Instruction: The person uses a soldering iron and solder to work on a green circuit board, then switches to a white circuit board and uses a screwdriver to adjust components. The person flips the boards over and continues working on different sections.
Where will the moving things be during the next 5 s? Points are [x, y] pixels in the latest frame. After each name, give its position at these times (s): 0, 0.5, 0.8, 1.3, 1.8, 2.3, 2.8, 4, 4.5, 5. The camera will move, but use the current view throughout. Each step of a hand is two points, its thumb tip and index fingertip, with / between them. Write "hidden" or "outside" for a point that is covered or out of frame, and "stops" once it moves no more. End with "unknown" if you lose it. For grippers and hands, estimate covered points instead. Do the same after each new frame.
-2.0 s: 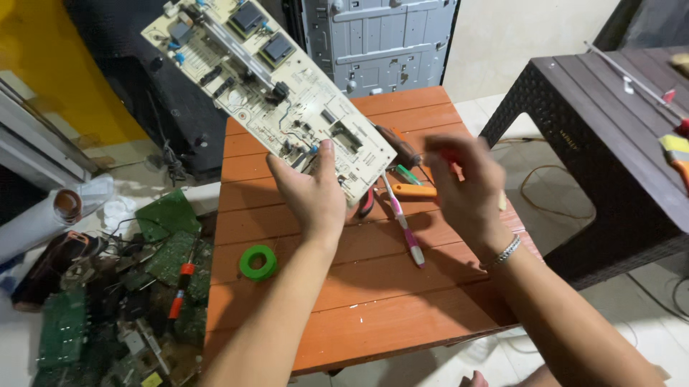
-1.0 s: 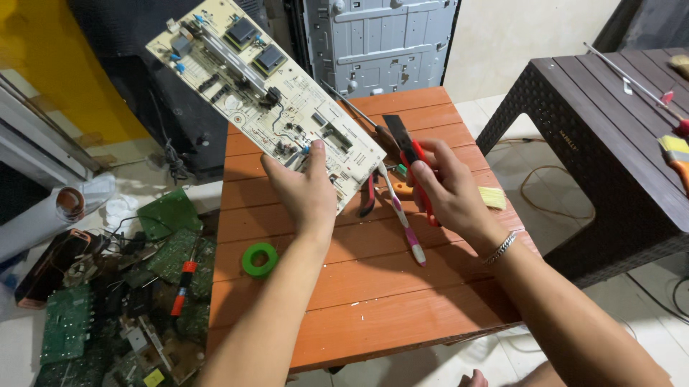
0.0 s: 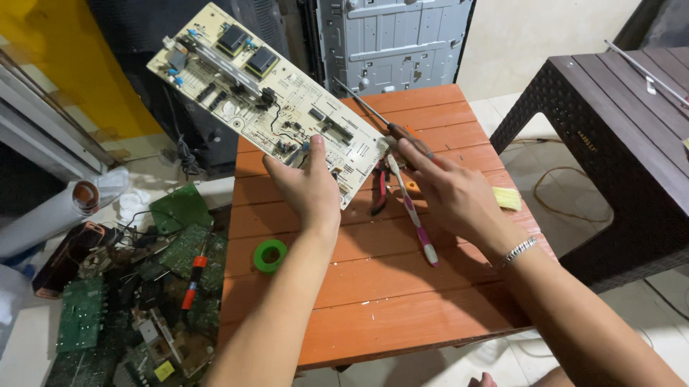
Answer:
right hand: [417, 176]/[399, 146] [421, 174]/[403, 141] [418, 173]/[398, 141] [413, 175]/[402, 137] [403, 185]/[384, 156] [398, 191]/[377, 163] [400, 189]/[381, 157] [386, 199]/[364, 174] stops

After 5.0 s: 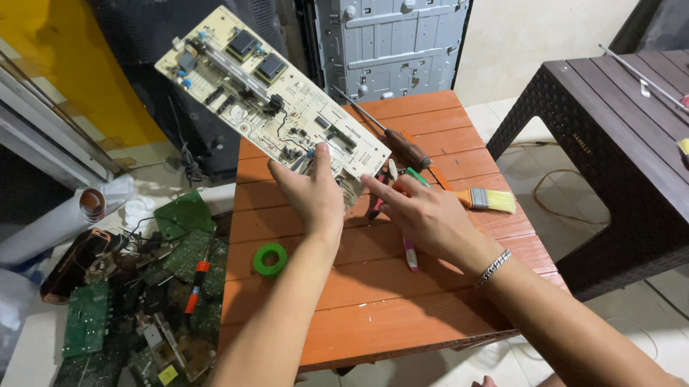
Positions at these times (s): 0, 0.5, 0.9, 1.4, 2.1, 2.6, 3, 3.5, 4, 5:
white circuit board: [273, 106] [276, 107] [277, 109] [273, 109] [272, 109] [321, 119] [326, 123] [336, 128] stops
left hand: [318, 141]/[270, 157] [319, 136]/[269, 153] [319, 139]/[272, 154] [316, 141]/[269, 158] [311, 136]/[266, 154] [345, 145]/[294, 145] [349, 149]/[300, 144] [349, 158]/[330, 148] stops
right hand: [384, 206]/[364, 178] [384, 206]/[361, 179] [391, 199]/[372, 168] [391, 199]/[374, 170] [391, 205]/[367, 180] [402, 198]/[390, 190] [402, 211]/[392, 197] [408, 207]/[381, 197] [397, 205]/[388, 203] [391, 199]/[382, 194]

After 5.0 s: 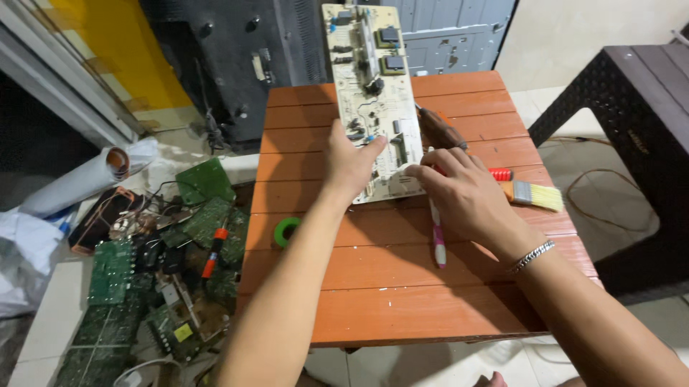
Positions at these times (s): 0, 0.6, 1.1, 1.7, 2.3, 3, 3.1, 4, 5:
left hand: [385, 138]/[360, 121] [387, 136]/[352, 115] [390, 136]/[351, 114] [388, 136]/[351, 113] [390, 137]/[364, 115] [388, 137]/[363, 117] [389, 137]/[363, 116] [390, 137]/[353, 115] [392, 135]/[345, 116]

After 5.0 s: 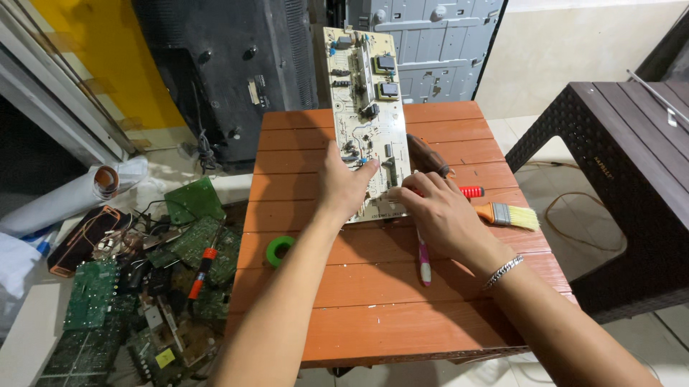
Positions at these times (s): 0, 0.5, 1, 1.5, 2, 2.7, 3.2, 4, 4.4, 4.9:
right hand: [406, 203]/[400, 200] [402, 215]/[388, 199] [404, 205]/[384, 198] [403, 207]/[387, 201] [402, 217]/[386, 202] [398, 207]/[387, 198] [400, 210]/[385, 195] [397, 208]/[387, 199] [398, 217]/[391, 208] [399, 208]/[385, 202]

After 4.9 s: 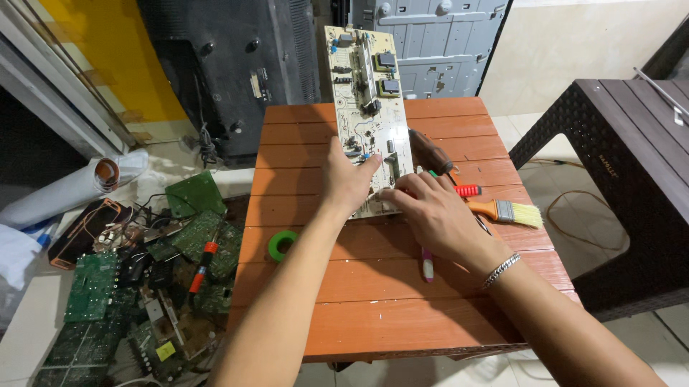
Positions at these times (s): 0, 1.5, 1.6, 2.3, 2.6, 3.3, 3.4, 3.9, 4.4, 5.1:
white circuit board: [369, 120] [369, 123] [368, 122] [346, 123] [341, 119] [342, 111] [350, 112] stops
red utility knife: [433, 192] [443, 187] [443, 187] [452, 201] [449, 204] [452, 200] [451, 200] [451, 204] [462, 200] [456, 199]
left hand: [381, 156]/[339, 136] [380, 156]/[341, 137] [378, 157]/[343, 137] [363, 143]/[317, 141] [352, 150]/[323, 141] [359, 142]/[331, 132] [365, 140]/[328, 132] [369, 136]/[318, 134] [371, 133]/[322, 130] [374, 134]/[324, 132]
right hand: [402, 204]/[388, 198] [413, 201]/[404, 200] [415, 203]/[405, 203] [413, 197]/[407, 187] [413, 197]/[408, 191] [422, 192]/[412, 184] [416, 193]/[408, 185] [416, 201]/[410, 192] [415, 192]/[416, 185] [411, 195]/[406, 189]

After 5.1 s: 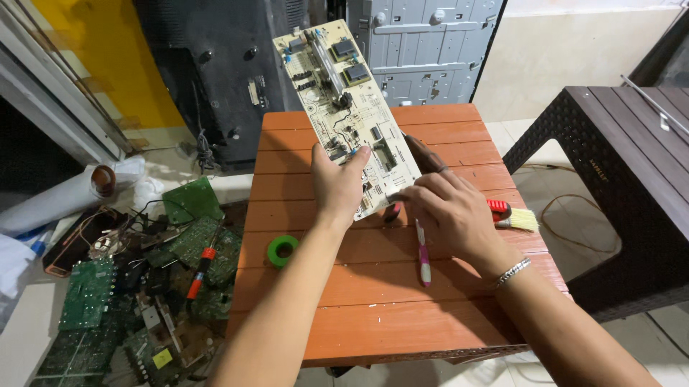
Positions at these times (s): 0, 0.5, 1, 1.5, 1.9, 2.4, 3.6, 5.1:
white circuit board: [347, 116] [346, 118] [345, 114] [388, 120] [402, 122] [404, 122] [344, 114] [267, 128]
red utility knife: [452, 203] [451, 200] [451, 206] [472, 194] [470, 189] [476, 193] [480, 170] [428, 236]
left hand: [371, 141]/[322, 139] [367, 143]/[317, 142] [356, 139]/[316, 143] [386, 158]/[372, 151] [390, 163]/[365, 145] [391, 163]/[363, 145] [401, 157]/[385, 146] [347, 158]/[331, 152]
right hand: [408, 200]/[403, 194] [411, 199]/[403, 194] [406, 211]/[401, 215] [442, 182]/[434, 177] [432, 186]/[417, 183] [435, 191]/[422, 186] [471, 159]/[466, 149] [420, 175]/[415, 163]

